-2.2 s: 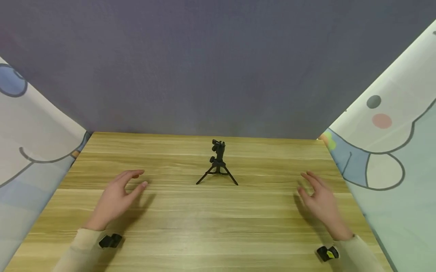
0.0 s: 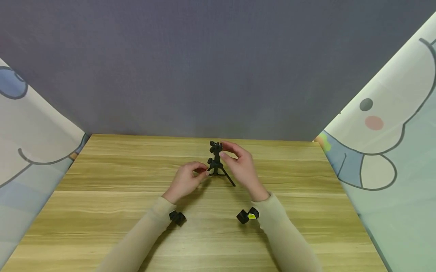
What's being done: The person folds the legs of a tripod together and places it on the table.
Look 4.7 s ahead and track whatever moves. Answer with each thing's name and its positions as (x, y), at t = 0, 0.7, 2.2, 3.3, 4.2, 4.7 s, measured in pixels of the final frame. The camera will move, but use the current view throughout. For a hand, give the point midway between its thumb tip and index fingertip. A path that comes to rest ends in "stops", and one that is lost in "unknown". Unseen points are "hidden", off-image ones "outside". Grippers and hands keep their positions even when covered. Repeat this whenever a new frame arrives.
right hand: (220, 148) (213, 147) (214, 150) (220, 152) (221, 175) (221, 177)

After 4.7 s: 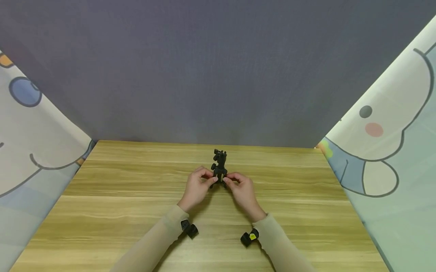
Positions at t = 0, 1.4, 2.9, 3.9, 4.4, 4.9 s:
left hand: (215, 181) (216, 182) (216, 183) (217, 180) (218, 167) (223, 164)
right hand: (223, 182) (228, 181) (226, 185) (224, 187) (221, 189) (221, 191)

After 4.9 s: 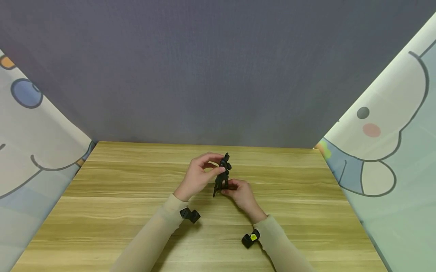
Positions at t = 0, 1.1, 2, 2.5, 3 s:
left hand: (224, 165) (208, 161) (200, 176) (201, 182) (199, 184)
right hand: (221, 192) (233, 187) (249, 183) (248, 183) (245, 183)

